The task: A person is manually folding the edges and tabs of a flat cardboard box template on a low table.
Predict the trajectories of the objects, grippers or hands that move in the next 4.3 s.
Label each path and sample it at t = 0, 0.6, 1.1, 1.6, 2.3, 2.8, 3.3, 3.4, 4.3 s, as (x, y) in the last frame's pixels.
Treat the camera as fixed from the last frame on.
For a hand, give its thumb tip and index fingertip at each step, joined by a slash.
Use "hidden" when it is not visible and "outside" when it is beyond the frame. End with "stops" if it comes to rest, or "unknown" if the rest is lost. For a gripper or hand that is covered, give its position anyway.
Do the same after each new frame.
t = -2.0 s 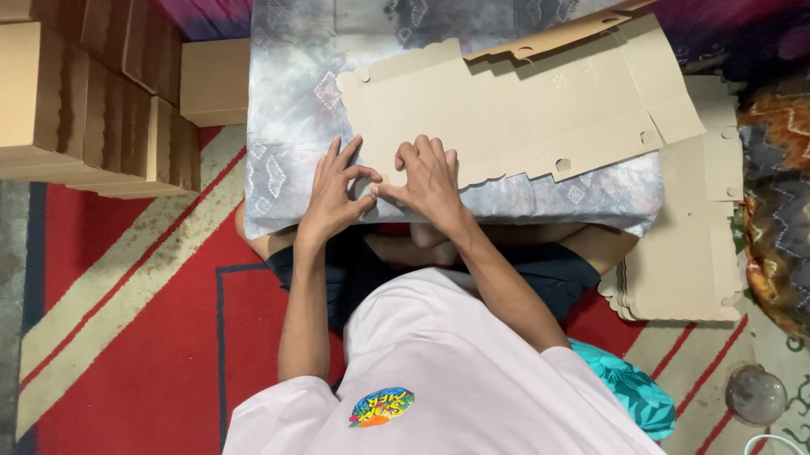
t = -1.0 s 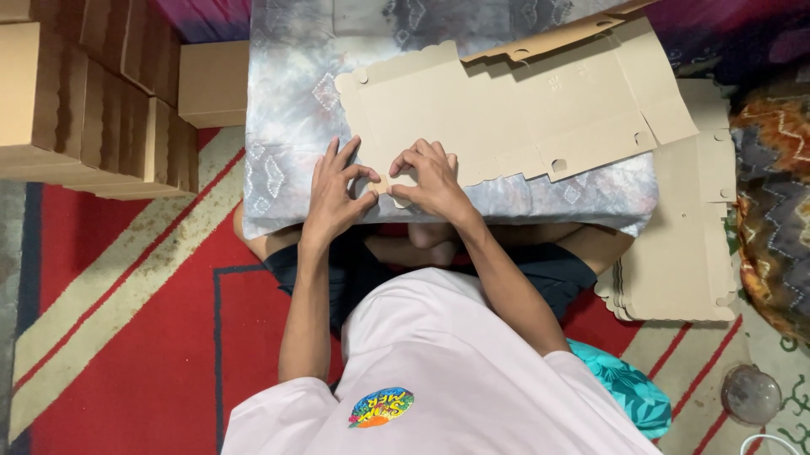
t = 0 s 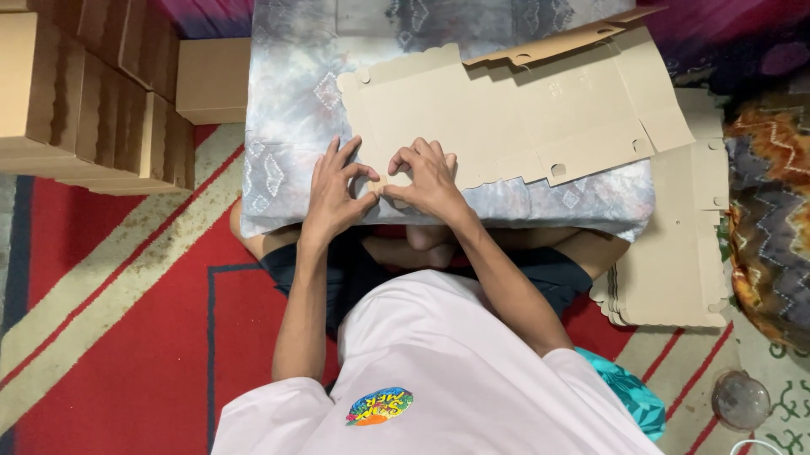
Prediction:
right hand: (381, 191)/(394, 176) (377, 195)/(395, 175) (385, 193)/(394, 177) (385, 192)/(395, 177) (394, 211)/(392, 181) (394, 217)/(390, 183) (388, 193)/(391, 178) (389, 193)/(392, 178) (399, 184)/(395, 179)

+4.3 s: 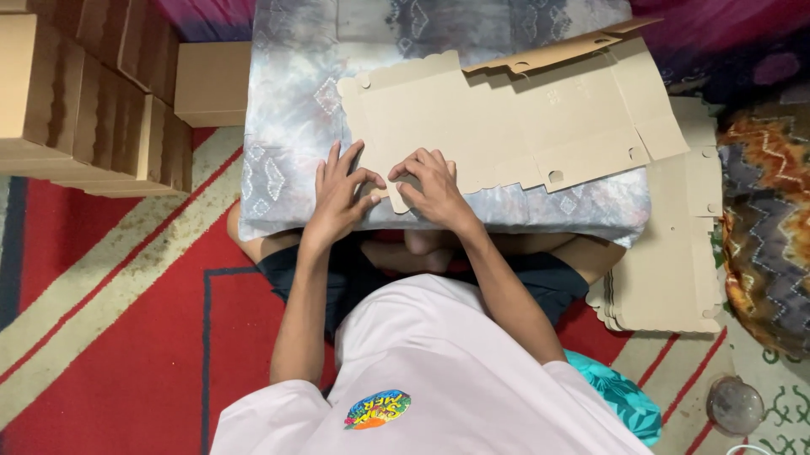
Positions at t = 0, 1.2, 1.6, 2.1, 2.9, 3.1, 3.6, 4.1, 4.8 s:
left hand: (381, 200)/(383, 189) (390, 193)/(380, 183) (368, 199)/(378, 186) (377, 202)/(381, 186) (381, 199)/(381, 186) (382, 199)/(381, 186) (390, 194)/(377, 184) (385, 200)/(373, 188) (369, 201)/(367, 176)
right hand: (398, 188)/(394, 183) (397, 187)/(394, 183) (380, 197)/(394, 180) (382, 199)/(392, 179) (385, 197)/(392, 180) (385, 198)/(392, 181) (390, 185)/(392, 179) (384, 186)/(394, 179) (383, 186)/(395, 181)

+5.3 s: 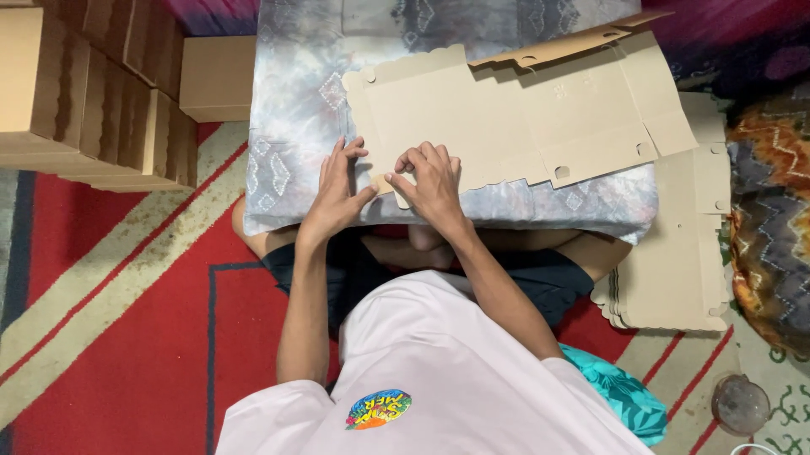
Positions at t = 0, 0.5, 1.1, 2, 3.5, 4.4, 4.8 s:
left hand: (374, 191)/(369, 156) (382, 196)/(378, 157) (379, 197)/(377, 158) (394, 190)/(373, 151) (404, 174)/(390, 163) (398, 188)/(396, 177) (398, 188)/(396, 175)
right hand: (389, 180)/(400, 174) (389, 180)/(400, 173) (389, 179)/(400, 174) (387, 176)/(400, 173) (434, 158)/(447, 147) (401, 184)/(427, 171) (400, 186)/(426, 171)

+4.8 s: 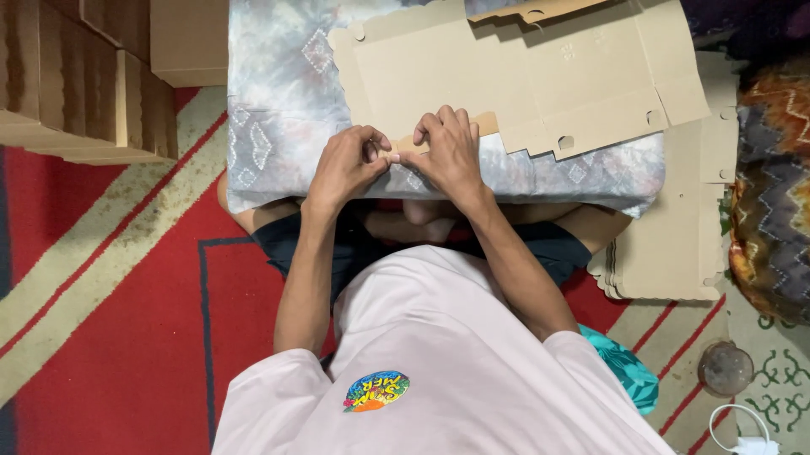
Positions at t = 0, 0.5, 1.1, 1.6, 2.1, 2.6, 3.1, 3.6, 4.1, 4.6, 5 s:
left hand: (390, 163)/(388, 149) (388, 164)/(387, 149) (388, 163)/(387, 150) (387, 162)/(387, 151) (388, 164)/(388, 151) (392, 146)/(383, 137) stops
right hand: (393, 161)/(421, 143) (481, 139)/(510, 124) (495, 125)/(495, 117) (394, 159)/(414, 143) (417, 155)/(439, 136) (474, 131)/(504, 115) (499, 126)/(521, 115) (390, 142)/(420, 126) (435, 136)/(461, 121) (498, 126)/(528, 111) (492, 124)/(501, 109)

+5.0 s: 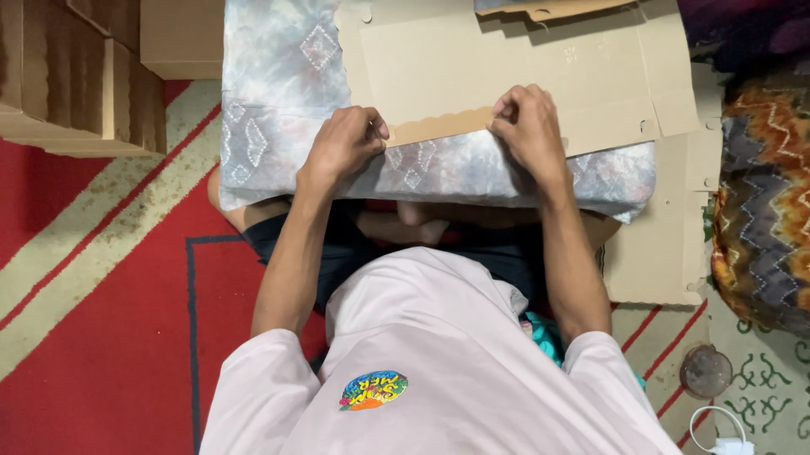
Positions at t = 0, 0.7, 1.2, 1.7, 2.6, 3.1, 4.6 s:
right hand: (488, 129)/(498, 115) (399, 142)/(422, 118) (482, 127)/(513, 113) (437, 145)/(442, 138) (459, 135)/(486, 122) (493, 132)/(508, 120) (484, 129)/(503, 122)

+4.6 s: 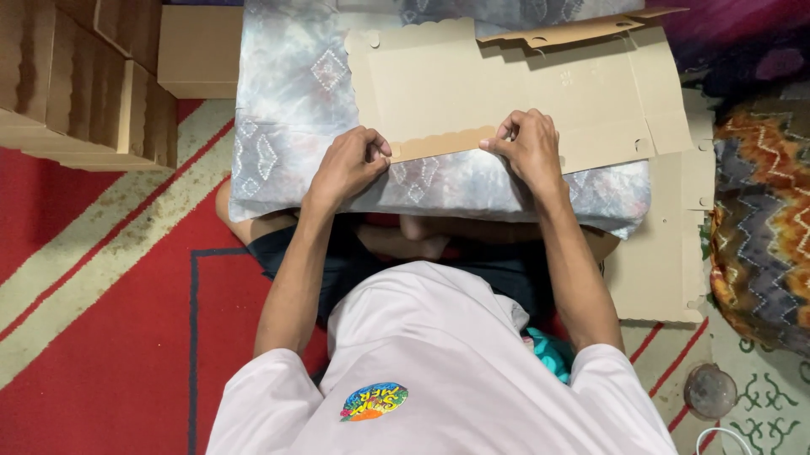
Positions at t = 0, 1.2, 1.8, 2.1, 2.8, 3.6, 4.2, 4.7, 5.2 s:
right hand: (484, 148)/(502, 142) (393, 161)/(397, 152) (470, 153)/(488, 138) (493, 150)/(507, 136) (397, 163)/(411, 153) (430, 156)/(449, 142) (489, 149)/(506, 138) (491, 141)/(490, 136) (390, 158)/(398, 149)

